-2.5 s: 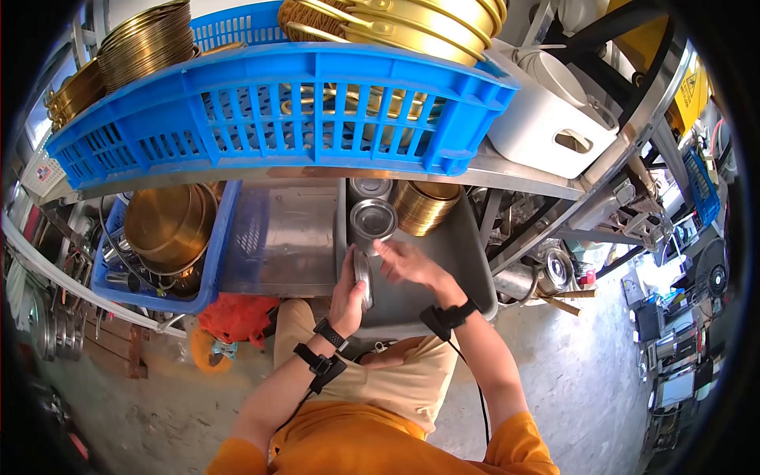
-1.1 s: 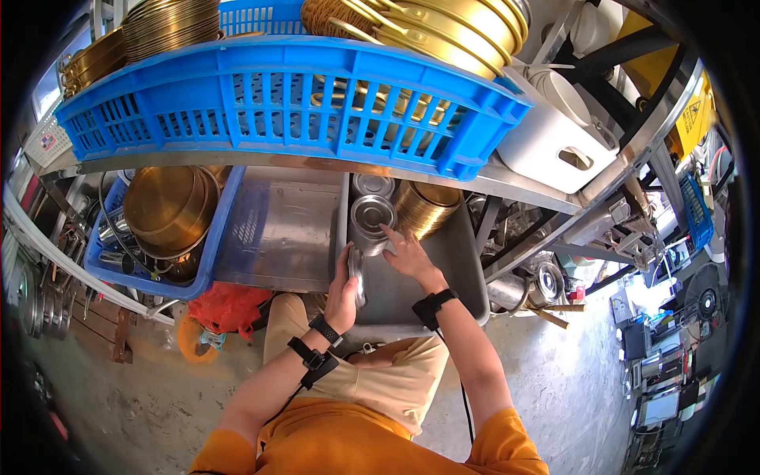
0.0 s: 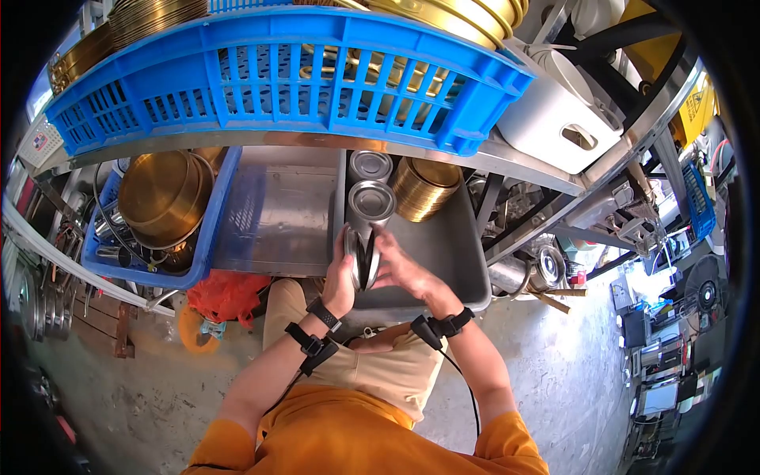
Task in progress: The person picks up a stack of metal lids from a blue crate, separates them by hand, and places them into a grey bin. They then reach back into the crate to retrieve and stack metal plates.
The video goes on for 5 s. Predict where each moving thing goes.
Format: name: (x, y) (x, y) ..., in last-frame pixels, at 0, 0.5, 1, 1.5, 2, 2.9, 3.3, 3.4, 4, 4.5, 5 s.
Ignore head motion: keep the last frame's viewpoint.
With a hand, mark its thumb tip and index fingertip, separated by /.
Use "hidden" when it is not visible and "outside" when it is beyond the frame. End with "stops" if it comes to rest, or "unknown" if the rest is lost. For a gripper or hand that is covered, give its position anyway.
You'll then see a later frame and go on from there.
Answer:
round silver metal lid: (372, 201) (377, 192) (367, 251) hidden hidden hidden hidden hidden hidden hidden hidden
left hand: (349, 254)/(348, 228) (345, 257)/(345, 231) (367, 265)/(356, 228) (346, 254)/(349, 229) (350, 259)/(346, 228) (353, 260)/(350, 229) (359, 262)/(352, 229) (365, 265)/(357, 230) (346, 257)/(345, 230) (354, 265)/(348, 229) (357, 263)/(350, 229)
right hand: (378, 238)/(371, 234) (389, 228)/(398, 202) (373, 237)/(362, 249) (375, 248)/(378, 224) (385, 225)/(391, 205) (383, 230)/(387, 212) (368, 228)/(363, 240) (372, 233)/(358, 256) (392, 221)/(399, 199) (374, 168)/(386, 153) (366, 192)/(376, 180)

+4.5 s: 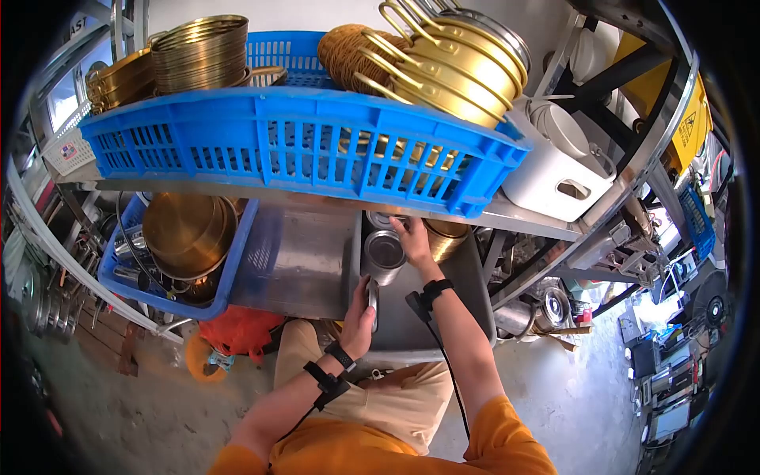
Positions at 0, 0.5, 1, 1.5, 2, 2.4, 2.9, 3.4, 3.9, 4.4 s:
stack of silver metal lids: (373, 304) (375, 303) (377, 296) (382, 300) (401, 251) (394, 251) (398, 249) (387, 250) stops
left hand: (371, 309)/(365, 277) (373, 308)/(367, 276) (383, 310)/(370, 277) (396, 315)/(377, 276) (415, 269)/(400, 222) (403, 277)/(403, 230) (412, 271)/(403, 231) (382, 327)/(395, 277) (152, 54)/(163, 7) (192, 22)/(182, 22)
right hand: (389, 220)/(400, 206) (381, 242)/(390, 230) (387, 285)/(379, 292) (398, 293)/(391, 288) (440, 320)/(450, 315) (445, 320)/(453, 323) (444, 322)/(454, 324) (441, 324)/(450, 320) stops

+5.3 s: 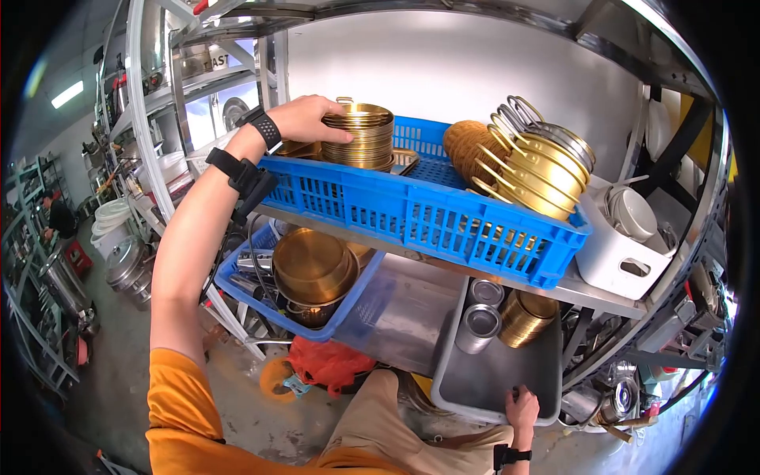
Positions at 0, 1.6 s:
left hand: (351, 136)/(345, 115) (364, 148)/(352, 130)

